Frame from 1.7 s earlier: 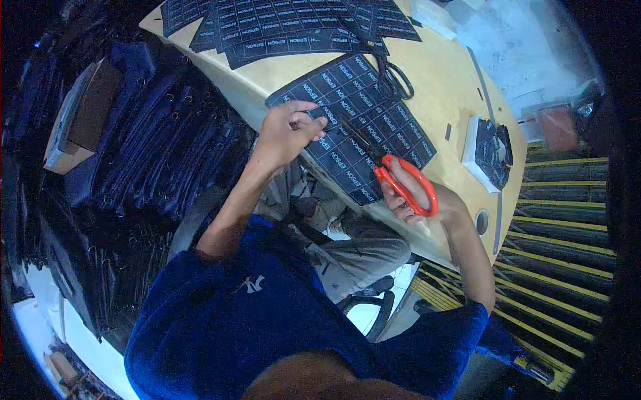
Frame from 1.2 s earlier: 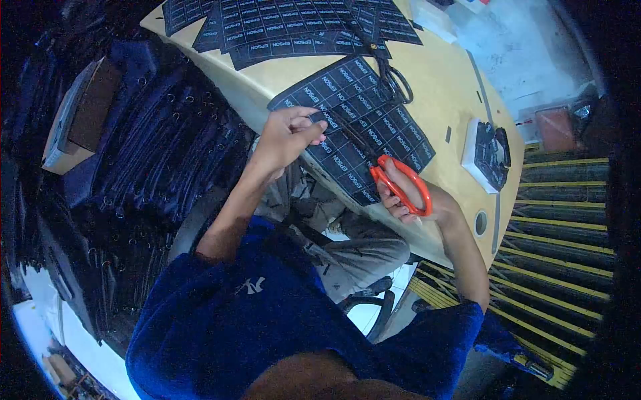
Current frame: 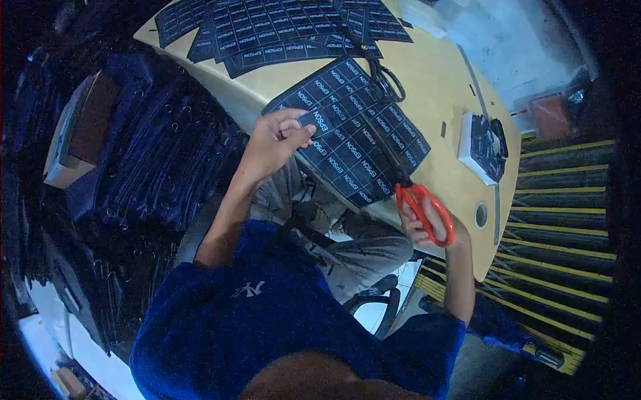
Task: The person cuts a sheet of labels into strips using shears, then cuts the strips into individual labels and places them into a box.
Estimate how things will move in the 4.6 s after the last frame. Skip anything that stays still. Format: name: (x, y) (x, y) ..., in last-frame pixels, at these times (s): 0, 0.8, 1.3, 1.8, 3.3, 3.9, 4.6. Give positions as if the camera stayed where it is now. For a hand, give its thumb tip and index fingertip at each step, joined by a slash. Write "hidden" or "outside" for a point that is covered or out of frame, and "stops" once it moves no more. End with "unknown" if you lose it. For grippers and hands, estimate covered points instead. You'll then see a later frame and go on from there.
orange-handled shears: (407, 190) (435, 316) (432, 310) (432, 289) (410, 242) (434, 215) (420, 224)
small black Epson label: (317, 124) (494, 138) (494, 140) hidden hidden hidden hidden
black Epson label strip: hidden hidden hidden (351, 97) (361, 124) (388, 196) (373, 207)
left hand: (314, 130)/(311, 117) (495, 143)/(482, 143) (498, 137)/(482, 122) (365, 108)/(353, 86) (341, 139)/(340, 135) (362, 212)/(363, 196) (358, 214)/(362, 204)
right hand: (417, 197)/(414, 221) (442, 333)/(417, 327) (439, 323)/(416, 321) (440, 301)/(412, 302) (417, 258)/(385, 254) (385, 208)/(399, 202) (371, 219)/(379, 220)

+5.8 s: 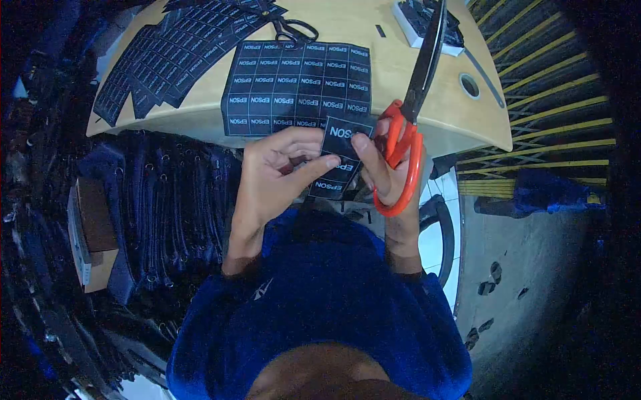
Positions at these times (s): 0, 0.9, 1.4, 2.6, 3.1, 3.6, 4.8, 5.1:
orange-handled shears: (409, 120) (412, 122) (412, 122) (413, 123) (419, 124) (397, 191) (398, 193) (403, 179)
black Epson label strip: (339, 158) (344, 159) (345, 161) (346, 158) (347, 155) (326, 122) (364, 134) (370, 118)
left hand: (335, 162)/(331, 137) (335, 173)/(336, 152) (337, 176)/(340, 150) (342, 168)/(341, 159) (344, 165)/(344, 156) (317, 129)/(316, 126) (359, 144)/(361, 139) (367, 126)/(369, 122)
right hand: (353, 136)/(368, 145) (352, 136)/(370, 139) (353, 136)/(370, 143) (360, 130)/(375, 137) (366, 125)/(375, 136) (393, 215)/(387, 207) (393, 217)/(389, 209) (409, 196)/(397, 201)

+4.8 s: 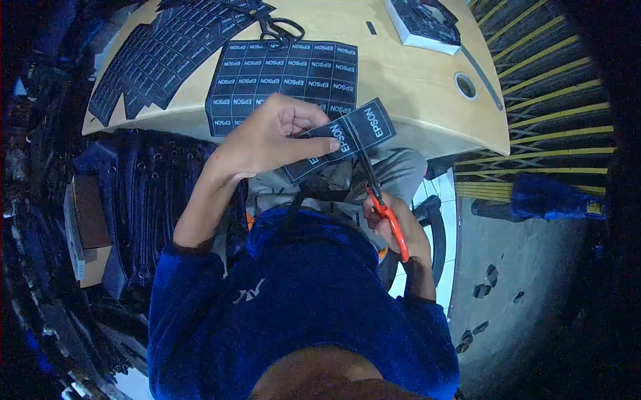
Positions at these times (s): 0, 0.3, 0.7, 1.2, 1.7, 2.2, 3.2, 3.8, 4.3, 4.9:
orange-handled shears: (379, 200) (384, 185) (393, 153) (391, 120) (390, 113) (404, 115) (371, 142) (371, 135) (378, 137) (379, 138)
black Epson label strip: (339, 140) (346, 123) (358, 86) (348, 53) (334, 57) (341, 64) (340, 66) stops
left hand: (332, 150)/(335, 145) (341, 132)/(344, 127) (353, 94)/(357, 91) (357, 56)/(361, 55) (342, 61)/(345, 59) (346, 73)/(354, 66) (342, 70)/(345, 69) (342, 70)/(344, 68) (342, 68)/(343, 67) (341, 73)/(345, 72)
right hand: (371, 225)/(370, 216) (386, 205)/(379, 208) (395, 165)/(387, 180) (383, 126)/(390, 146) (384, 131)/(382, 141) (409, 150)/(379, 134) (389, 171)/(359, 168) (379, 145)/(361, 162) (382, 149)/(367, 163) (392, 151)/(365, 163)

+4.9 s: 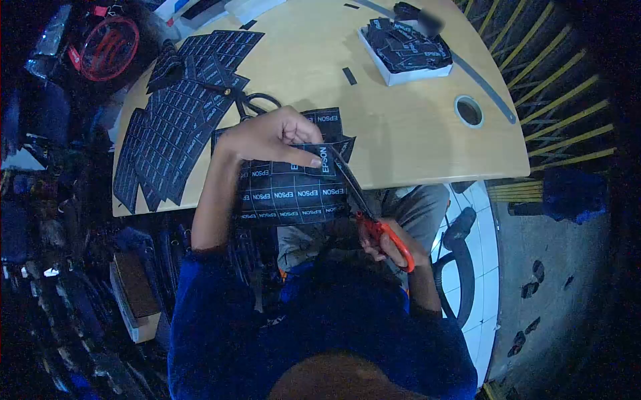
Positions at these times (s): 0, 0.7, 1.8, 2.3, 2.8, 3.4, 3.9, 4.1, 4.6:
orange-handled shears: (372, 219) (363, 204) (365, 197) (375, 221) (390, 226) (377, 241) stops
black Epson label strip: (309, 159) (308, 153) (307, 149) (320, 233) (327, 233) (316, 245) (317, 248) stops
left hand: (314, 168)/(321, 162) (315, 159)/(322, 156) (315, 159)/(317, 155) (329, 232)/(325, 219) (317, 251)/(322, 242) (302, 252)/(309, 246) (303, 254)/(309, 249) stops
right hand: (382, 239)/(364, 242) (363, 210)/(361, 233) (365, 202)/(364, 228) (342, 243)/(351, 222) (350, 237)/(360, 236) (338, 254)/(351, 253) stops

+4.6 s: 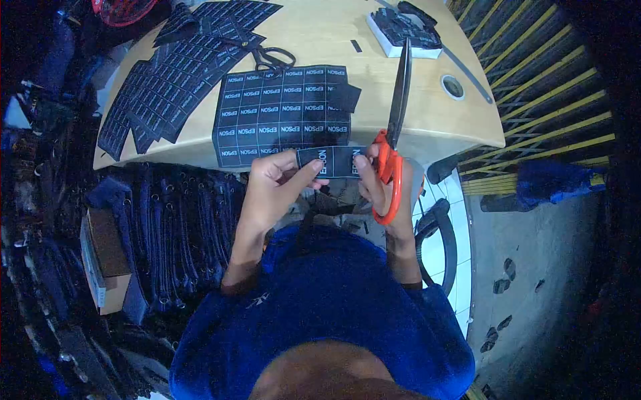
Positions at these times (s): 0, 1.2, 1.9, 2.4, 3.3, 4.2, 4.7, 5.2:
orange-handled shears: (391, 151) (351, 195) (349, 166) (349, 162) (349, 136) (351, 158) (358, 157) (358, 151)
black Epson label strip: (333, 162) (322, 97) (332, 100) (333, 97) (324, 76) (322, 90) (332, 98) (330, 96)
left hand: (318, 164)/(323, 165) (313, 104)/(312, 116) (324, 104)/(322, 115) (325, 101)/(324, 113) (327, 80)/(328, 83) (325, 95)/(327, 97) (338, 103)/(336, 109) (337, 100)/(335, 107)
right hand: (354, 161)/(365, 166) (340, 216)/(340, 214) (343, 180)/(338, 189) (343, 172)/(339, 188) (343, 142)/(348, 169) (352, 169)/(339, 187) (361, 162)/(346, 182) (359, 153)/(355, 178)

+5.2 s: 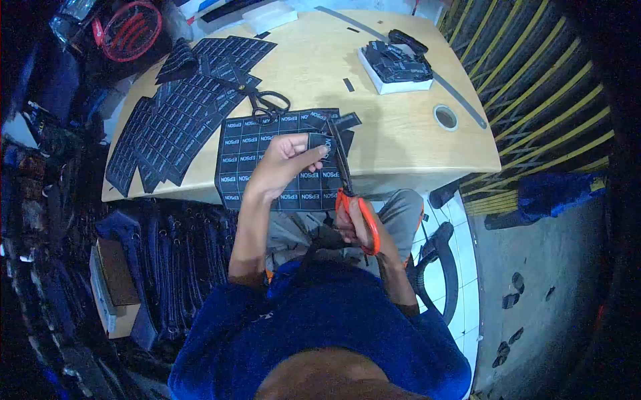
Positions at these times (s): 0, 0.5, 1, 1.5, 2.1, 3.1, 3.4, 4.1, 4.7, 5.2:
orange-handled shears: (350, 196) (366, 173) (398, 196) (414, 209) (432, 224) (439, 241) (432, 237) (368, 224) (357, 176) (354, 125)
black Epson label strip: (320, 147) (303, 127) (324, 127) (362, 93) hidden hidden hidden hidden hidden hidden
small black label piece: (347, 140) (347, 140) (347, 140) (347, 140) (342, 142) (387, 63) hidden hidden hidden hidden
left hand: (327, 150)/(325, 157) (305, 129)/(295, 142) (327, 135)/(326, 125) (363, 99)/(360, 95) (344, 148)/(319, 113) (386, 68)/(381, 45) (322, 120)/(312, 96) (224, 201)/(221, 193) (224, 196)/(229, 193) (222, 200)/(222, 196)
right hand: (350, 199)/(348, 222) (363, 176)/(357, 199) (401, 199)/(385, 220) (417, 212)/(399, 229) (435, 227)/(417, 242) (441, 242)/(425, 256) (425, 240)/(419, 253) (369, 241)/(377, 227) (345, 194)/(363, 186) (356, 144)/(370, 133)

